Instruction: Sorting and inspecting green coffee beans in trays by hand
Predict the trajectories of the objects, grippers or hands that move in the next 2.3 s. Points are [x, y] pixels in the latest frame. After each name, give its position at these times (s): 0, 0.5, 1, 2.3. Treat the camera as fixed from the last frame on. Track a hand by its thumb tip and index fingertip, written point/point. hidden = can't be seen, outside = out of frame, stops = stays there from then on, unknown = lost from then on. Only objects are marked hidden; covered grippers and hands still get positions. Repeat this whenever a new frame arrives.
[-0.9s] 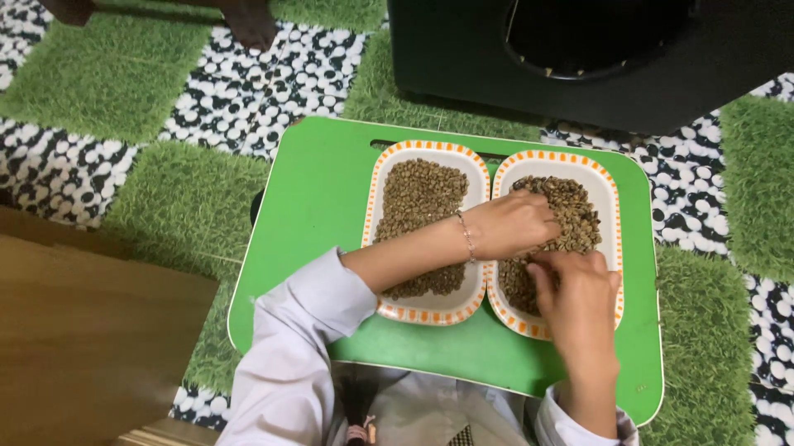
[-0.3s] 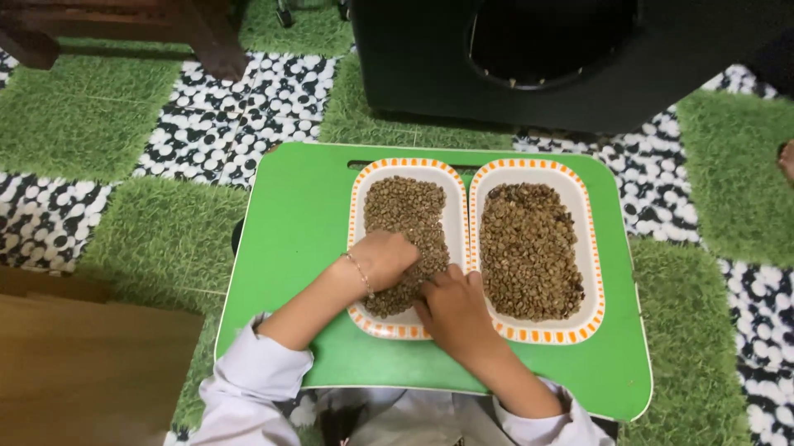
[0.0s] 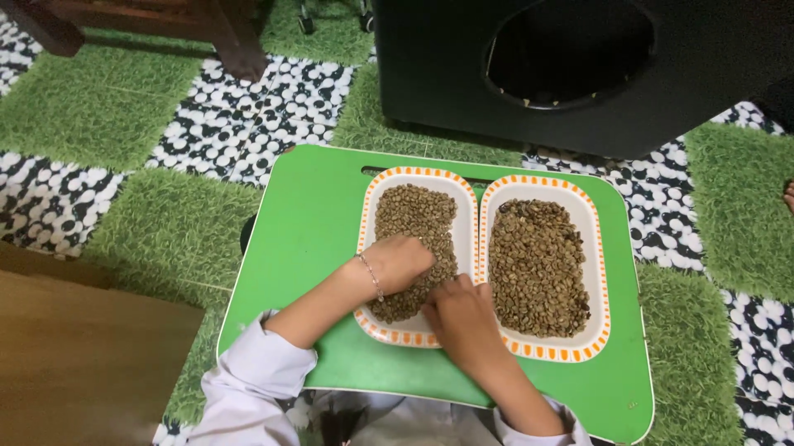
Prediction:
left hand: [410, 267]/[410, 271] [501, 260]/[505, 257] [402, 272]/[411, 275] [396, 273]/[399, 278]
right hand: [426, 305]/[430, 310] [496, 295]/[505, 288] [420, 304]/[431, 307] [412, 307]/[419, 310]

